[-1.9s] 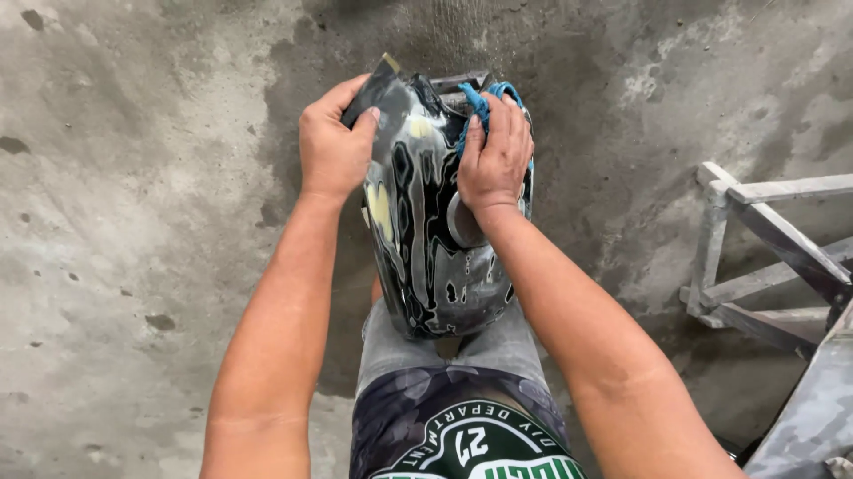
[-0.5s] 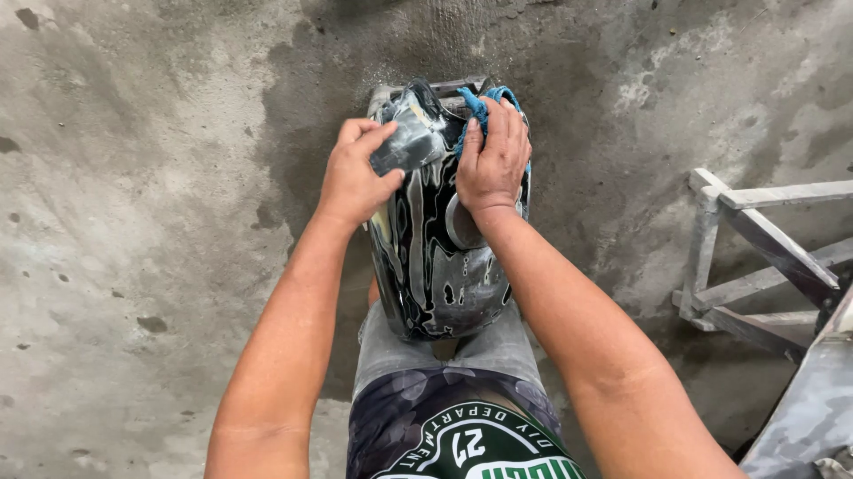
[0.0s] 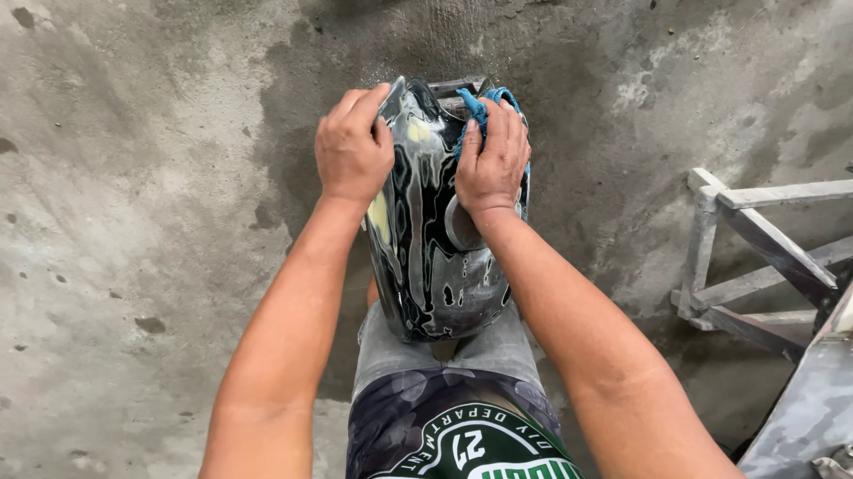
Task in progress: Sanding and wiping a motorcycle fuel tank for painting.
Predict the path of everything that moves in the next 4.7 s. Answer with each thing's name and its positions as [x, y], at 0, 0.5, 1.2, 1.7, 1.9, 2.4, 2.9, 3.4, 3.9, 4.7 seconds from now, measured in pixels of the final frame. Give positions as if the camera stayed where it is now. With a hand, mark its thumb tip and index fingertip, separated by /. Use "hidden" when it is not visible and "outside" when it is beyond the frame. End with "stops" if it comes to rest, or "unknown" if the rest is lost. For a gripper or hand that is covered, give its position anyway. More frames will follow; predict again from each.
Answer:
folded gray sandpaper: [392, 101] [398, 111] [420, 104] [410, 108] [409, 119] [406, 113] [404, 107] [414, 131] [389, 90] [411, 116]
left hand: [380, 119]/[388, 84] [412, 127]/[393, 101] [412, 140]/[419, 105] [421, 162]/[417, 116] [422, 171]/[420, 126] [416, 151]/[407, 107] [409, 144]/[410, 104] [425, 179]/[427, 138] [406, 129]/[400, 106] [420, 144]/[417, 116]

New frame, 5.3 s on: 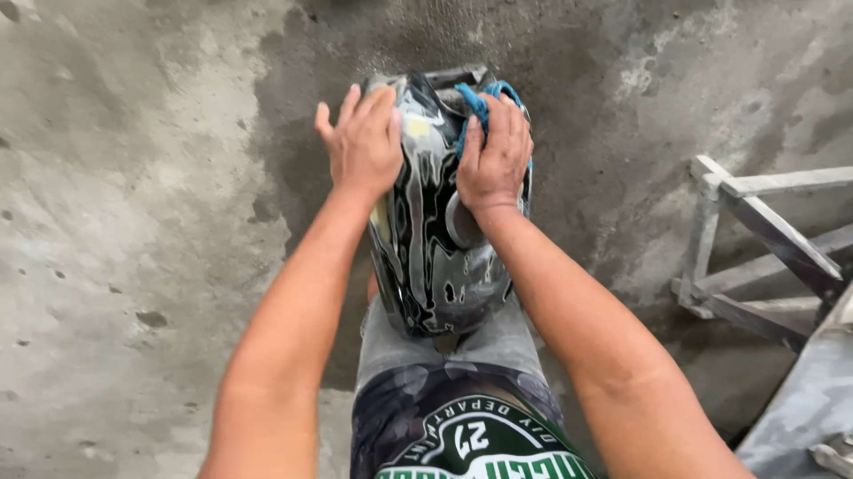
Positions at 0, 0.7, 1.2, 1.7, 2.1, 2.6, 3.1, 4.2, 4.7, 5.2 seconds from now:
folded gray sandpaper: [385, 88] [388, 93] [412, 109] [418, 162] [408, 165] [406, 134] [413, 91] [408, 148] [400, 142] [373, 189]
left hand: [401, 129]/[397, 98] [412, 133]/[411, 105] [427, 144]/[423, 114] [442, 186]/[445, 154] [435, 195]/[436, 161] [454, 174]/[424, 128] [457, 134]/[423, 93] [440, 187]/[422, 144] [430, 182]/[424, 143] [396, 220]/[380, 188]

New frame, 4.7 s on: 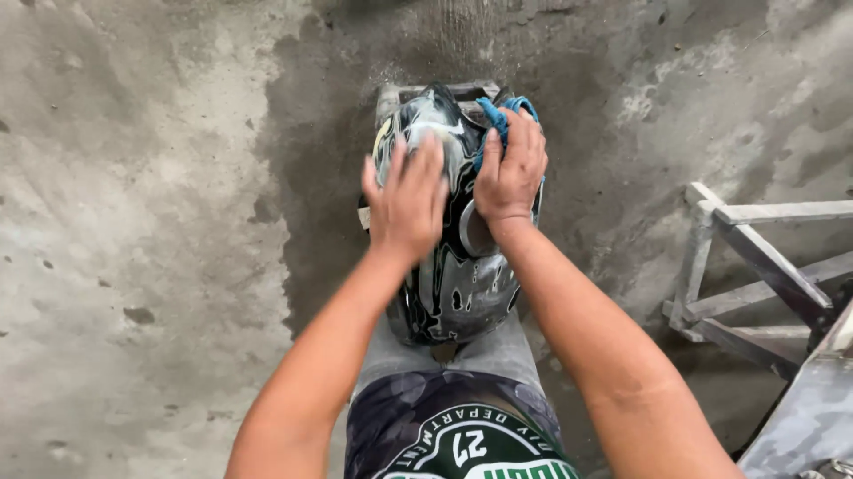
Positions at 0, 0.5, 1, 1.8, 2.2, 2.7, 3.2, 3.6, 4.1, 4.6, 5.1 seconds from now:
blue cloth: [501, 114] [495, 120] [407, 81] [395, 76] [456, 121] [547, 147] [432, 66] [504, 131] [498, 130] stops
folded gray sandpaper: [418, 146] [386, 192] [383, 191] [386, 184] [387, 184] [389, 179] [389, 178] [422, 143] [423, 118] [429, 103] [426, 115]
left hand: [446, 187]/[442, 149] [408, 223]/[393, 191] [408, 222]/[384, 192] [408, 219]/[386, 187] [410, 219]/[387, 186] [411, 215]/[386, 183] [413, 217]/[389, 185] [441, 177]/[427, 137] [466, 169]/[436, 117] [468, 146]/[436, 105] [459, 163]/[429, 120]
right hand: [495, 130]/[504, 108] [489, 138]/[501, 116] [382, 111]/[397, 100] [391, 92]/[403, 87] [452, 180]/[429, 148] [534, 160]/[541, 144] [441, 105]/[436, 84] [497, 164]/[513, 133] [491, 157]/[510, 128] stops

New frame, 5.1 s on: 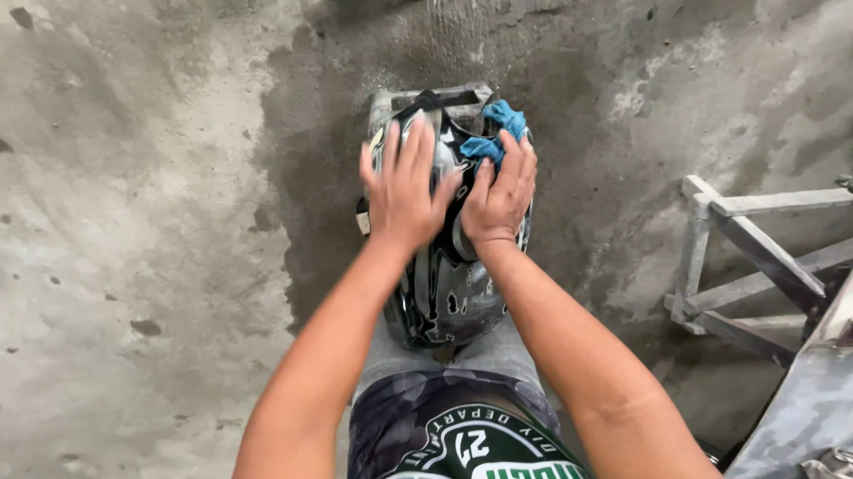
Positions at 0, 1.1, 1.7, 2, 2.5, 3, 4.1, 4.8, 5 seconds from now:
black motorcycle fuel tank: [448, 222] [444, 224] [449, 223] [441, 225] [440, 226] [451, 221] [417, 202] [434, 202] [441, 208]
blue cloth: [494, 132] [490, 132] [496, 133] [487, 133] [491, 138] [539, 185] hidden [518, 179] [526, 186]
folded gray sandpaper: [420, 125] [420, 116] [403, 133] [403, 105] hidden hidden [342, 239] [384, 254] [387, 254]
left hand: [455, 172]/[423, 130] [463, 171]/[434, 118] [423, 170]/[413, 133] [427, 151]/[415, 116] [363, 227]/[360, 206] [359, 224]/[372, 216] [365, 246]/[338, 235] [408, 268]/[370, 243] [401, 273]/[374, 244]
right hand: [483, 163]/[504, 133] [482, 162]/[502, 134] [485, 161]/[503, 133] [482, 162]/[501, 133] [490, 163]/[505, 137] [549, 186]/[533, 184] [484, 174]/[468, 177] [510, 181]/[501, 178] [521, 192]/[513, 188]

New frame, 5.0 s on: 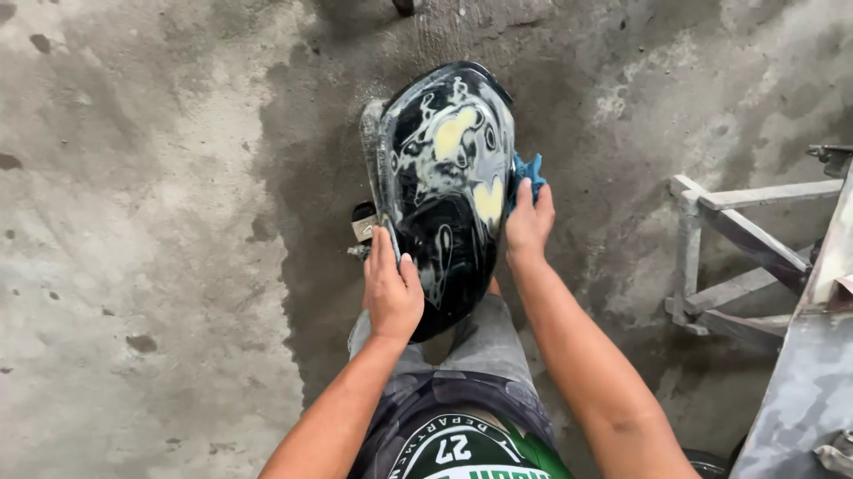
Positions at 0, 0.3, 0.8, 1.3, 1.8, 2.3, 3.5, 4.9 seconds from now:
black motorcycle fuel tank: [444, 197] [449, 209] [448, 211] [445, 217] [456, 215] [470, 203] stops
blue cloth: [528, 177] [493, 184] [454, 130] [478, 85] [500, 230] [522, 171] [534, 160] [531, 166]
folded gray sandpaper: [391, 238] [392, 230] [404, 224] [417, 217] [416, 219] [450, 185] [518, 98] [508, 99]
left hand: [404, 258]/[378, 228] [403, 249]/[383, 220] [421, 248]/[404, 214] [429, 249]/[414, 216] [423, 254]/[412, 217] [473, 244]/[469, 194] [531, 165]/[522, 107] [525, 157]/[514, 98]
right hand: [523, 182]/[516, 181] [469, 211]/[484, 178] [396, 184]/[398, 149] [470, 86]/[478, 74] [486, 246]/[511, 219] [497, 187]/[527, 161] [485, 193]/[519, 165] [483, 193]/[514, 164]

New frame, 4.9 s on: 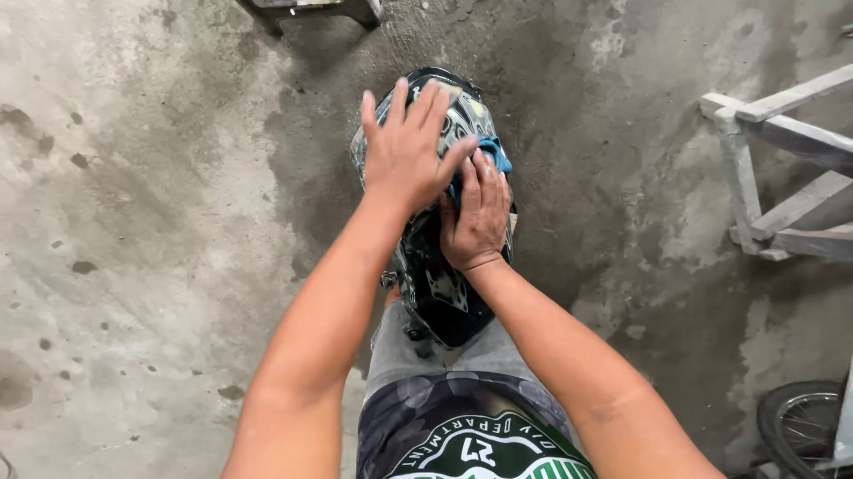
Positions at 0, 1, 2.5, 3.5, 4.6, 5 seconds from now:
blue cloth: [488, 154] [472, 160] [469, 166] [472, 163] [477, 155] [473, 155]
folded gray sandpaper: [435, 97] [412, 89] [407, 97] [393, 134] [415, 117] [398, 186]
left hand: [470, 150]/[442, 94] [446, 142]/[419, 88] [445, 150]/[424, 91] [442, 202]/[412, 128] [460, 176]/[431, 112] [438, 243]/[414, 184]

